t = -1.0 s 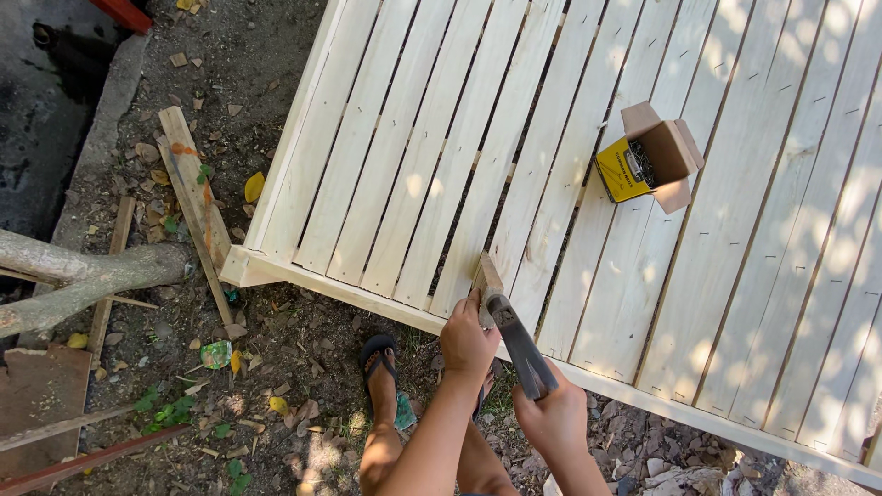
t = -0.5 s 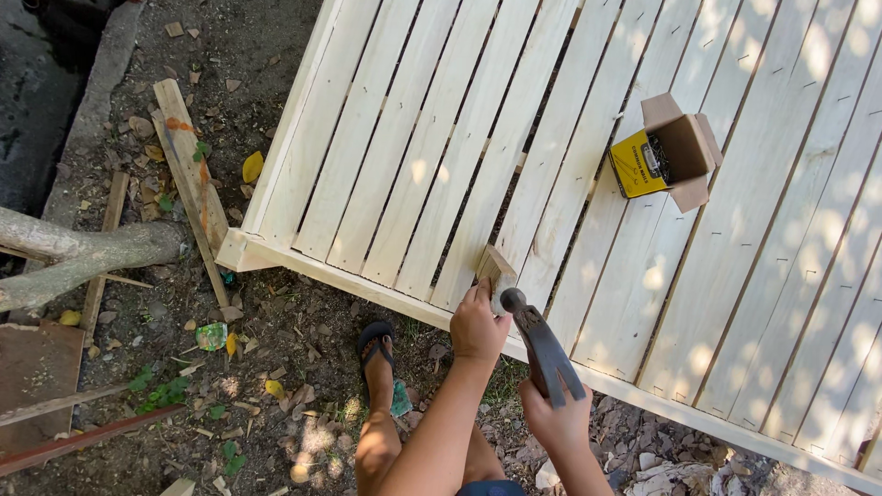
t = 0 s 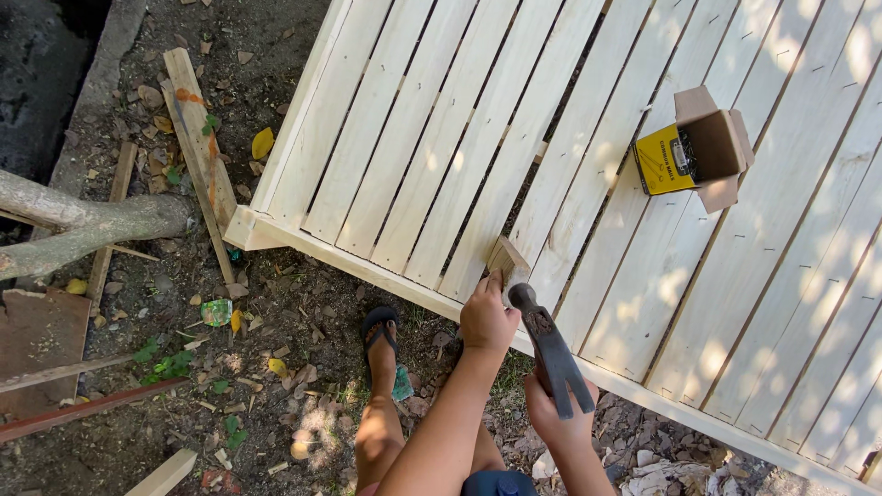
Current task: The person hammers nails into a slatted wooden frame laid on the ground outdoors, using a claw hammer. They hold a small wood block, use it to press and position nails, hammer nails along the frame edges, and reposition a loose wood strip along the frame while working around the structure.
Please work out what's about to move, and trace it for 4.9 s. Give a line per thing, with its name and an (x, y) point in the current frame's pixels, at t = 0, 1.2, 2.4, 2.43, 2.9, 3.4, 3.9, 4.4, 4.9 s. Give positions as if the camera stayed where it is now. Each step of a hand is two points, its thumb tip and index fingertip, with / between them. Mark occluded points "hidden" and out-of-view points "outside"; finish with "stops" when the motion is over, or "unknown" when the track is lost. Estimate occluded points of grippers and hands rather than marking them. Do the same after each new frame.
claw hammer: (550, 353) (535, 338) (508, 409) (507, 411) (516, 403) (511, 358) (557, 380) (569, 368) (569, 368)
small wood block: (506, 263) (507, 268) (507, 304) (502, 302) (470, 197) (465, 211) stops
left hand: (516, 307)/(495, 269) (434, 307)/(428, 287) (506, 321)/(524, 280) (503, 319)/(519, 277) (441, 179)/(442, 168) (442, 236)/(439, 231) (446, 298)/(489, 283) (466, 287)/(492, 277) (451, 299)/(479, 298)
right hand: (533, 371)/(536, 364) (527, 366)/(532, 369) (466, 413)/(471, 412) (464, 413)/(468, 411) (467, 395)/(471, 395) (494, 343)/(487, 354) (536, 367)/(526, 375) (504, 338)/(534, 336) (432, 337)/(439, 346)

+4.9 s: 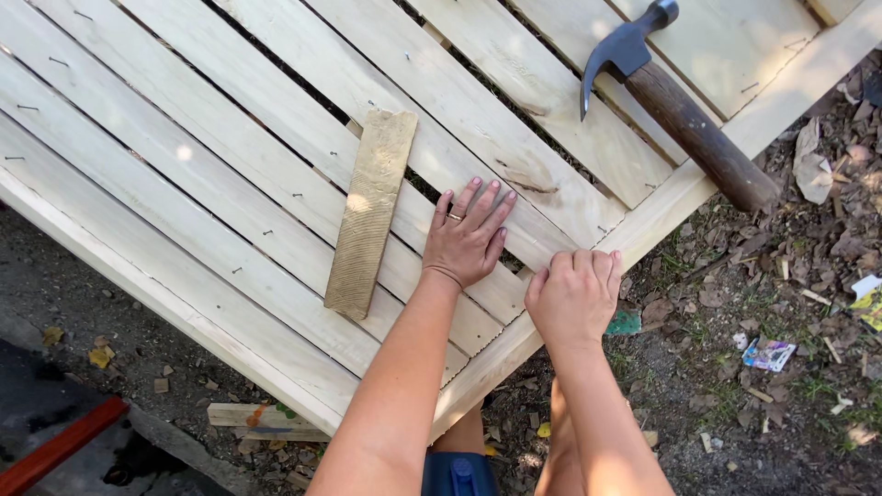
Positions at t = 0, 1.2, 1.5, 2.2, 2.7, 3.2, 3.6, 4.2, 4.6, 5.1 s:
claw hammer: (673, 110) (673, 110) (673, 110) (673, 110) (673, 110) (673, 110) (646, 69) (594, 194) (556, 213) (548, 190)
pale wooden slat with a dark knot: (448, 103) (462, 121) (465, 120) (467, 124) (473, 120) stops
left hand: (504, 228)/(514, 190) (509, 232)/(524, 203) (510, 229)/(524, 202) (508, 230)/(524, 204) (507, 229)/(524, 205) (502, 203)/(519, 176) (490, 190)/(510, 161) (499, 182)/(508, 155) stops
right hand: (543, 268)/(558, 264) (559, 240)/(582, 180) (567, 236)/(593, 165) (565, 269)/(568, 261) (558, 278)/(572, 274) (631, 105)/(664, 18) (677, 71)/(685, 47) (656, 187)/(623, 170) (619, 199)/(592, 181) (618, 175)/(599, 158)

